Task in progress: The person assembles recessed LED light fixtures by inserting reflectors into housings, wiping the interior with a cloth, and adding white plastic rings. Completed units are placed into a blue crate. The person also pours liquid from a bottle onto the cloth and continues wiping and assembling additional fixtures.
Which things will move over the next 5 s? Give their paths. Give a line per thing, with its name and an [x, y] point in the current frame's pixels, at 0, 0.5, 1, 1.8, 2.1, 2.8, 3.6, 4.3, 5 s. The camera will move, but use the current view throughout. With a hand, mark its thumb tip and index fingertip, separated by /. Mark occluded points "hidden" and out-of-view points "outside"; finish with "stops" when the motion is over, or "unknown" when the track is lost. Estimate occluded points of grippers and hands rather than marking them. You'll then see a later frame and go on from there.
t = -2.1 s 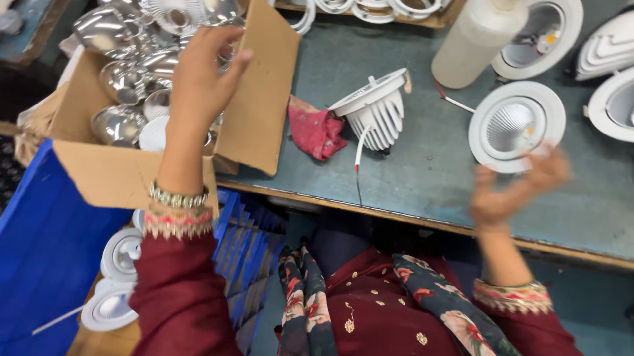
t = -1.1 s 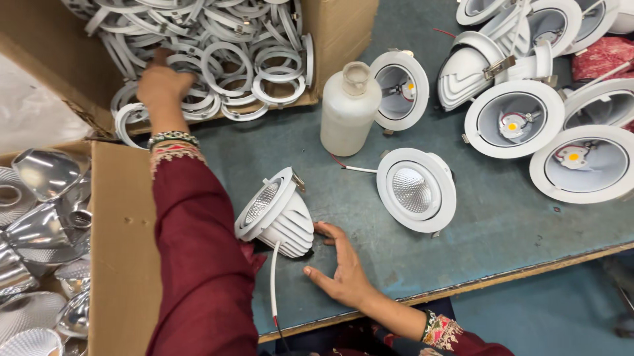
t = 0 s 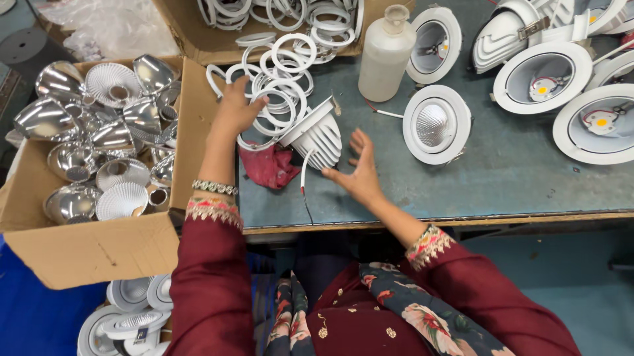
white finned LED downlight: [315, 132] [312, 130] [358, 148] [422, 161] [423, 161] [421, 173] [424, 173] [420, 174] [414, 170]
bunch of white plastic rings: [266, 89] [273, 78] stops
white plastic ring: hidden hidden [295, 126] [320, 148] [319, 152] [350, 131] [430, 169] [430, 169] [435, 163]
left hand: [267, 100]/[249, 77] [252, 114]/[244, 109] [276, 118]/[265, 113] [326, 177]/[332, 173] [324, 181]/[319, 139] [368, 171]/[346, 106] [425, 208]/[435, 134] [412, 210]/[441, 140] [442, 201]/[458, 150]
right hand: [324, 171]/[360, 128] [309, 148]/[321, 126] [362, 180]/[375, 147] [401, 193]/[407, 180] [402, 195]/[404, 186] [403, 185]/[411, 162] [405, 195]/[419, 151] [403, 194]/[416, 152] [400, 198]/[416, 163]

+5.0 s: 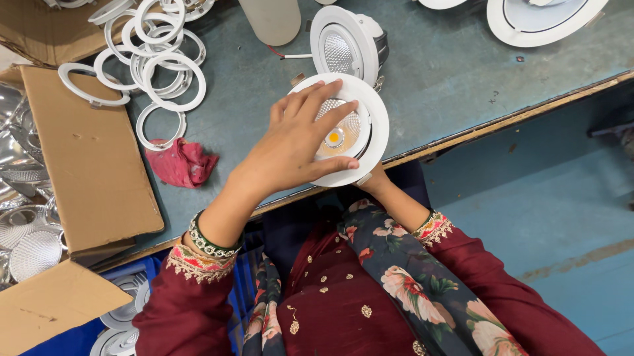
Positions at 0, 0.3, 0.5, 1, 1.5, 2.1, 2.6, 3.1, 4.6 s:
white finned LED downlight: [338, 130] [336, 132] [337, 128] [335, 126] [336, 130] [334, 145] [146, 332] outside hidden
white plastic ring: [334, 128] [333, 130] [334, 127] hidden hidden [332, 145] [146, 333] outside hidden
left hand: [354, 169]/[355, 104] [353, 167]/[355, 110] [356, 161]/[354, 98] [393, 125]/[364, 63] [389, 131]/[381, 76] [278, 160]/[271, 154] outside outside [139, 347]/[125, 353]
right hand: [330, 165]/[340, 119] [336, 163]/[343, 129] [334, 163]/[341, 131] [332, 161]/[344, 123] [336, 151]/[354, 110] [315, 168]/[319, 131] [224, 286]/[170, 260] [222, 213]/[211, 190] [211, 350]/[185, 337]

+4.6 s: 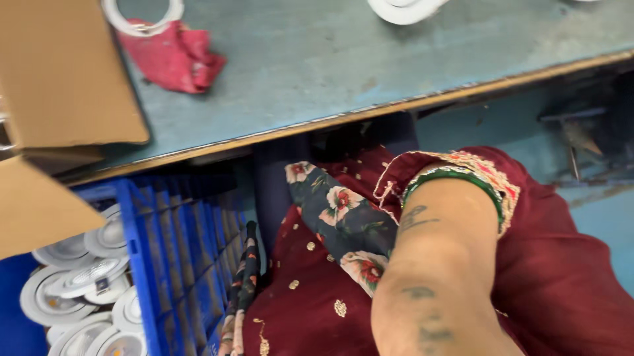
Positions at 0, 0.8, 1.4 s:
white finned LED downlight: [406, 8] outside [361, 74]
left hand: [80, 323]/[57, 331] [113, 195]/[105, 188] [363, 75]/[372, 22]
right hand: [293, 319]/[270, 303] outside [365, 86]/[361, 32]

